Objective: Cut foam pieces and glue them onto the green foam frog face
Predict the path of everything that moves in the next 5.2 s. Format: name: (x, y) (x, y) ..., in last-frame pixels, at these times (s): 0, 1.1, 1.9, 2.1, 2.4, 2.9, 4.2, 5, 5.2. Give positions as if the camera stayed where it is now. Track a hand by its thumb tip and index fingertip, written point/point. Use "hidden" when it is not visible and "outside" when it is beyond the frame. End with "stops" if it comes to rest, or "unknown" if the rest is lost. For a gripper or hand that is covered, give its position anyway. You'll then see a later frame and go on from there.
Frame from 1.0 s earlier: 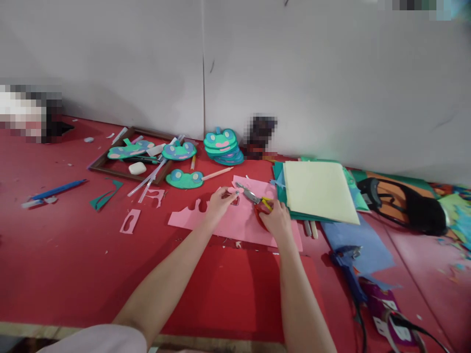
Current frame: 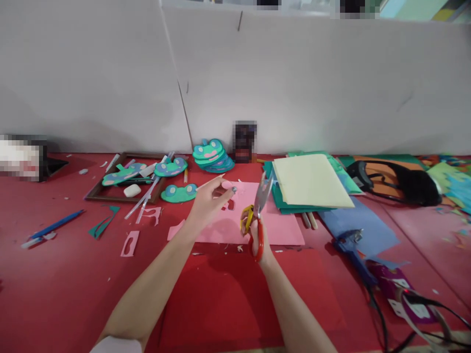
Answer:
scissors with red and yellow handles: (257, 214) (248, 218) (247, 219) (247, 219) (248, 218) (246, 220) stops
right hand: (251, 218)/(244, 218) (242, 222)/(244, 231) (242, 227)/(239, 231) (242, 227)/(238, 231) (241, 223)/(241, 230) (239, 227)/(239, 231) stops

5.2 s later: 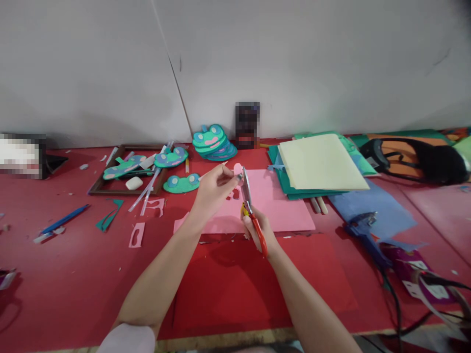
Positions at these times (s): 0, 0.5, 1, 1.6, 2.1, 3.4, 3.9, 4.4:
scissors with red and yellow handles: (250, 208) (249, 208) (254, 205) (261, 202) (259, 203) (254, 204) stops
small pink foam mouth piece: (238, 171) (237, 171) (236, 169) (233, 170) (238, 173) (245, 177) (247, 180) (248, 181)
left hand: (239, 179)/(231, 182) (239, 178)/(231, 182) (236, 175)/(231, 179) (237, 171)/(236, 173) (240, 174)/(239, 181) (245, 184)/(246, 191) stops
right hand: (241, 217)/(244, 221) (239, 218)/(245, 221) (245, 214)/(248, 220) (258, 205)/(253, 217) (253, 209)/(247, 214) (250, 213)/(246, 218) stops

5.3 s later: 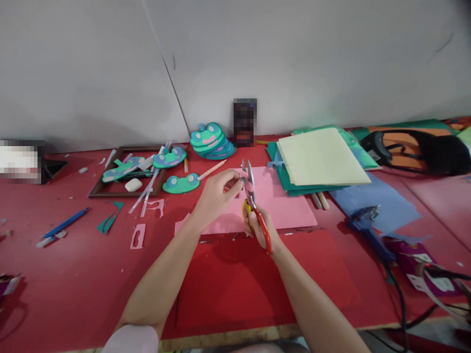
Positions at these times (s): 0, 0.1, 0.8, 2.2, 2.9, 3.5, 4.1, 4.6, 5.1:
small pink foam mouth piece: (245, 179) (245, 179) (246, 180) (238, 176) (239, 175) (238, 175) (237, 174) (241, 175) (242, 176)
left hand: (242, 182)/(243, 188) (243, 182)/(243, 189) (247, 177)/(246, 189) (239, 179)/(237, 188) (241, 179)/(237, 189) (239, 180)/(235, 183) (238, 176)/(238, 176) (244, 179)/(240, 180) (245, 180)/(241, 182)

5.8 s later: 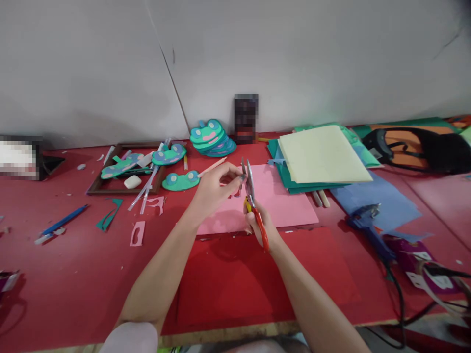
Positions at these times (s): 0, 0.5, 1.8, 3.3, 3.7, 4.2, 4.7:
scissors with red and yellow handles: (252, 201) (251, 200) (271, 191) (281, 191) stops
small pink foam mouth piece: (243, 174) (241, 174) (232, 166) (246, 181) (252, 178) (250, 177) (255, 172)
green foam frog face: (181, 180) (181, 180) (181, 180) (181, 180) (182, 183) (183, 182) (207, 176)
pale wooden pencil: (213, 167) (213, 167) (213, 167) (213, 167) (212, 164) (201, 156) (201, 156)
left hand: (242, 180)/(243, 180) (240, 179)/(241, 179) (230, 168)/(225, 165) (239, 183)/(237, 183) (215, 174)/(215, 173) (195, 186)/(192, 178) (207, 186)/(211, 186)
right hand: (245, 212)/(248, 216) (243, 213)/(247, 216) (267, 192)/(261, 209) (249, 180)/(252, 182) (251, 179)/(253, 182) (253, 178)/(251, 180) (263, 175)/(260, 178)

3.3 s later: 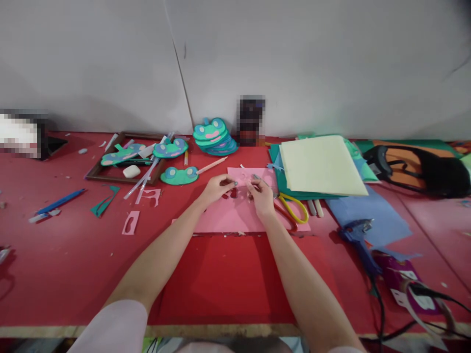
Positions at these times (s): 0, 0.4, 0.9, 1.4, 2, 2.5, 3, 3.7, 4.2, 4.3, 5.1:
small pink foam mouth piece: (244, 182) (249, 180) (247, 179) (253, 174) (243, 180) (227, 186) (223, 190) (218, 190) (228, 195) (228, 196) (246, 181)
green foam frog face: (180, 176) (180, 177) (181, 176) (205, 173) (233, 190) (225, 185) stops
pale wooden pencil: (212, 166) (211, 162) (202, 153) stops
left hand: (236, 183)/(235, 183) (214, 173)/(214, 172) (192, 181)/(191, 174) (204, 183)/(208, 184) (229, 186)/(229, 184) (227, 185)/(226, 190) (227, 187)/(224, 194) (227, 192)/(222, 193) (234, 195)/(231, 200) (234, 196)/(232, 199) (230, 186)/(229, 203)
right hand: (246, 181)/(249, 184) (248, 181)/(251, 184) (250, 180)/(249, 181) (260, 178)/(257, 181) (249, 183)/(249, 185) (245, 185)/(240, 189) (241, 188)/(240, 190) (236, 191)/(236, 192) (235, 194)/(235, 196) (235, 196)/(234, 196) (249, 182)/(254, 190)

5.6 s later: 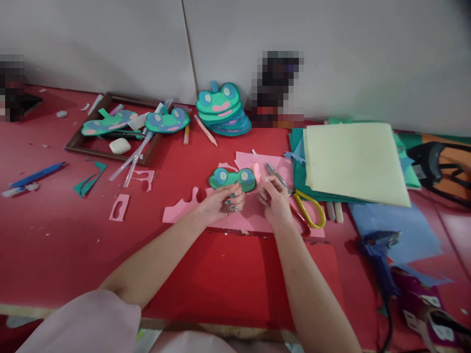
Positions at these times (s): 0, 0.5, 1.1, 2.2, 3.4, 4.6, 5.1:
small pink foam mouth piece: (257, 174) (255, 174) (254, 174) (239, 182) (255, 173) stops
left hand: (241, 183)/(231, 197) (243, 187)/(237, 195) (230, 175)/(220, 195) (238, 177)/(235, 179) (213, 169)/(220, 203) (246, 190)/(239, 200) (245, 189)/(243, 195)
right hand: (263, 177)/(267, 186) (261, 177)/(265, 187) (260, 178)/(263, 187) (252, 180)/(246, 184) (262, 178)/(264, 182) stops

